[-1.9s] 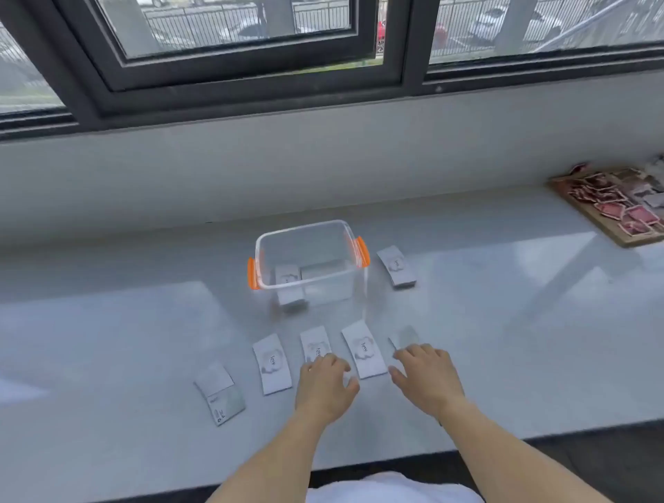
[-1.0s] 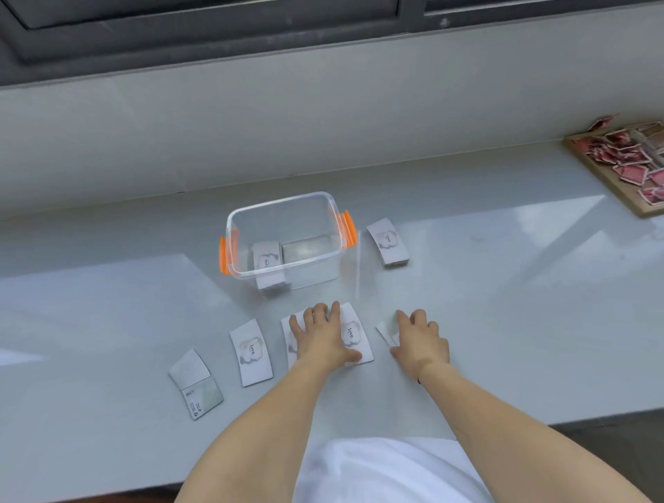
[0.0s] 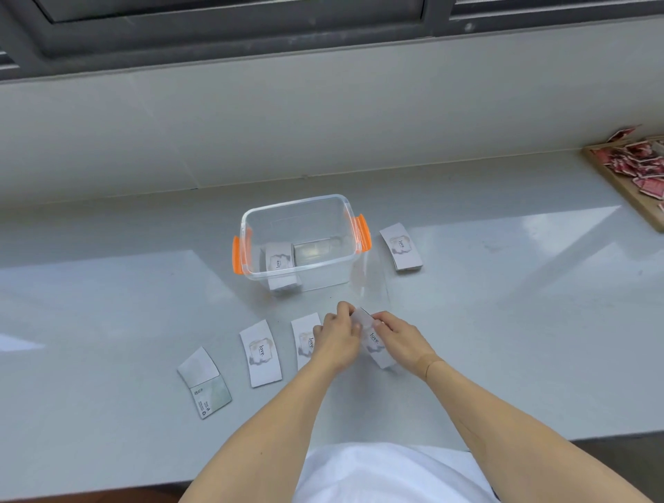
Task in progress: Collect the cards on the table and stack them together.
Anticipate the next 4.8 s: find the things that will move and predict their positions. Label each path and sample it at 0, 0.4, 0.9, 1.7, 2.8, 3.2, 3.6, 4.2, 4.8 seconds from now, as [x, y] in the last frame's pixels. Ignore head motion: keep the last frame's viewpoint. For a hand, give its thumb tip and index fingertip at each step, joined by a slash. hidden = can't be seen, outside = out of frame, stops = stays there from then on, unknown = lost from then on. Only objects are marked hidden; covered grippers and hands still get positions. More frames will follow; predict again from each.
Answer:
white card with cloud emblem: [373, 340] [364, 321] [363, 326] [363, 326] hidden hidden hidden hidden hidden
white card with cloud emblem: [306, 341] [306, 341] [314, 343] [332, 331] [356, 323] [354, 324] [354, 324] [355, 326] hidden
white card with cloud emblem: [261, 354] [261, 354] [261, 354] [261, 354] [261, 354] [261, 354] [262, 351] [278, 332] [343, 321]
left hand: [354, 322]/[352, 317] [335, 331]/[340, 309] [315, 350]/[309, 307] [321, 320]/[320, 306] [356, 329]/[347, 317] [310, 343]/[297, 311] [270, 369]/[258, 317] [274, 326]/[275, 310] [343, 327]/[337, 315]
right hand: [375, 328]/[366, 326] [385, 327]/[363, 311] [394, 339]/[367, 315] [350, 339]/[364, 317] [370, 326]/[367, 320] [372, 325]/[367, 319] [371, 326]/[368, 320] [352, 335]/[366, 322] [356, 334]/[365, 322]

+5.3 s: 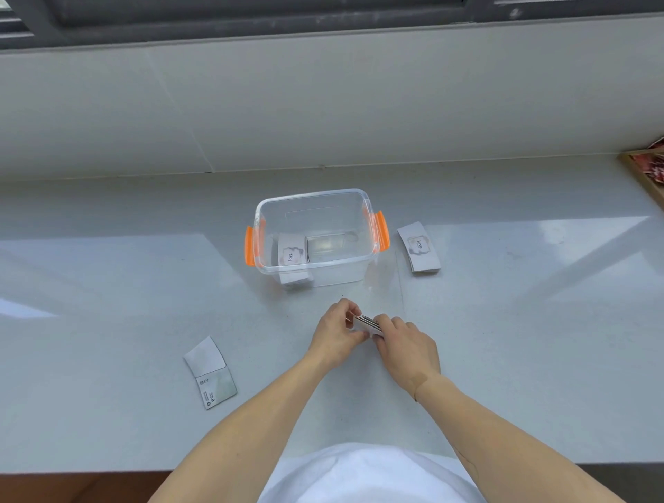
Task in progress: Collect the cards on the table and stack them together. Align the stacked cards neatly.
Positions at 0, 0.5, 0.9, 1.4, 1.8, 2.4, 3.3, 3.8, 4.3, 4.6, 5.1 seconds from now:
grey-green and white card: [211, 372] [211, 372] [213, 374] [253, 353] [331, 340] [363, 328] [371, 326] [375, 331] [394, 303] [442, 271] [449, 216]
left hand: [365, 335]/[359, 319] [244, 365]/[235, 325] [224, 384]/[210, 327] [241, 339]/[244, 327] [314, 331]/[314, 323] [360, 333]/[358, 313] [351, 330]/[361, 316] [347, 344]/[364, 308] [378, 325]/[373, 281] [416, 290]/[411, 278] [417, 246]/[411, 242]
right hand: [377, 330]/[378, 324] [379, 330]/[379, 324] [379, 330]/[379, 324] [372, 337]/[378, 324] [367, 337]/[376, 326] [369, 342]/[378, 324] [372, 333]/[370, 319] [362, 335]/[361, 320] [383, 315]/[392, 300] [421, 284]/[429, 264] [423, 240]/[426, 235]

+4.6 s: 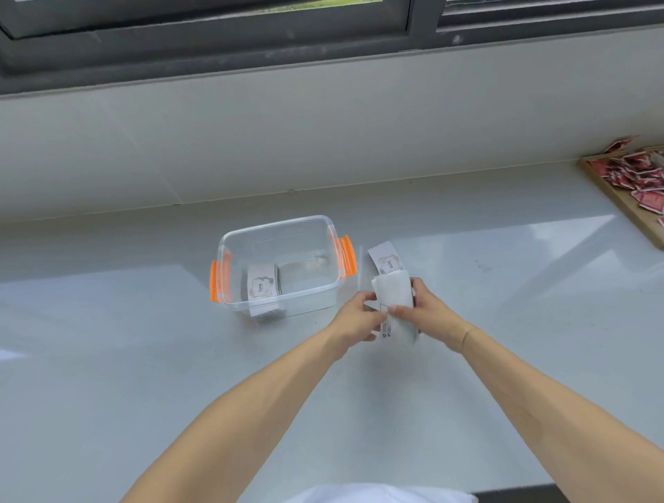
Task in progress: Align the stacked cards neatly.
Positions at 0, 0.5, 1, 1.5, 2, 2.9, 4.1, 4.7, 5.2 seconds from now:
grey-green and white card: [395, 303] [392, 256] [388, 255] [392, 268] [374, 333] [297, 390] [290, 390] [290, 384] [287, 378]
stack of white cards: [387, 260] [387, 260] [386, 257] [392, 271] [375, 331] [297, 386] [291, 386] [290, 381] [286, 375]
left hand: [385, 314]/[381, 301] [385, 267]/[380, 263] [386, 264]/[375, 267] [387, 281]/[382, 278] [374, 351]/[374, 347] [292, 399]/[293, 374] [268, 430]/[245, 370] [282, 415]/[266, 352] [280, 395]/[279, 358]
right hand: [389, 308]/[398, 286] [391, 260]/[394, 254] [388, 258]/[408, 253] [386, 275]/[398, 274] [371, 339]/[389, 323] [307, 394]/[299, 371] [307, 397]/[304, 377] [305, 389]/[298, 366] [279, 395]/[283, 370]

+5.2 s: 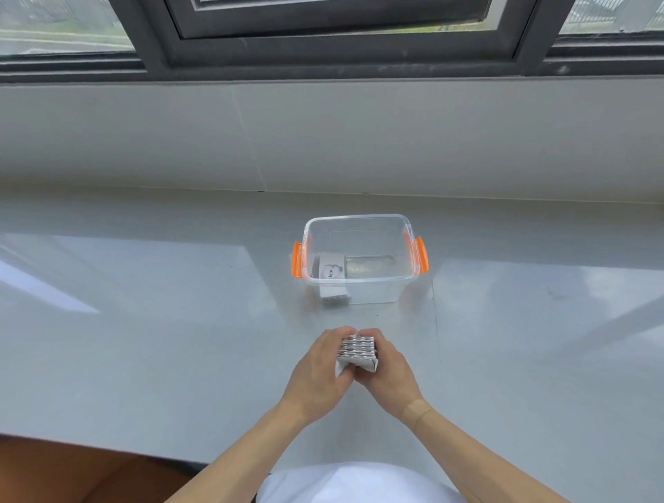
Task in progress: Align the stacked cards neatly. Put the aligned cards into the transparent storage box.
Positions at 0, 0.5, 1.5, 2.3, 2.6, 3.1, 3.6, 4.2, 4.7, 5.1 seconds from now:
grey-green and white card: [358, 354] [364, 360] [359, 358] [362, 380] [363, 373] [368, 378] [371, 327] [363, 256] [367, 243] [377, 263]
stack of white cards: [358, 351] [364, 358] [359, 356] [362, 378] [363, 371] [368, 376] [372, 326] [363, 256] [366, 243] [375, 263]
left hand: [350, 367]/[355, 333] [370, 382]/[359, 324] [348, 365]/[353, 340] [342, 388]/[344, 367] [341, 383]/[344, 363] [340, 385]/[346, 365] [347, 333]/[340, 290] [360, 263]/[354, 250] [364, 244]/[357, 243] [377, 262]/[369, 258]
right hand: [348, 367]/[355, 345] [354, 371]/[356, 351] [358, 370]/[360, 350] [365, 390]/[371, 372] [366, 388]/[373, 371] [371, 388]/[372, 365] [376, 337]/[381, 326] [365, 261]/[372, 263] [396, 220]/[400, 207] [390, 235]/[390, 219]

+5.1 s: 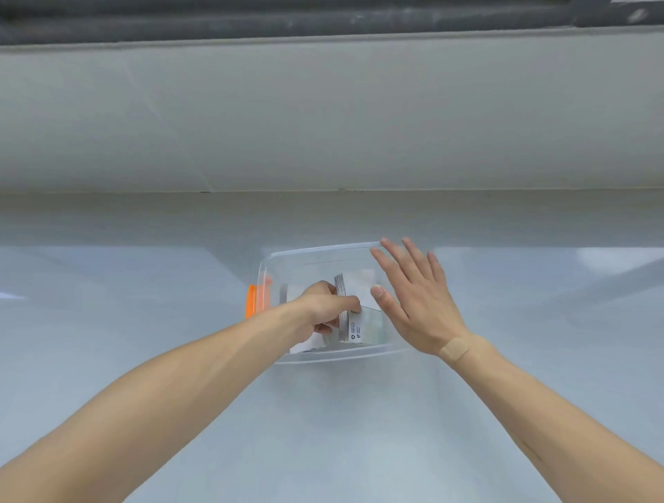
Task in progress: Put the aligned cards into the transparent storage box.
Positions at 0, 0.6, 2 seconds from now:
left hand: [361, 306]/[349, 299] [363, 306]/[358, 312] [356, 309]/[350, 307]

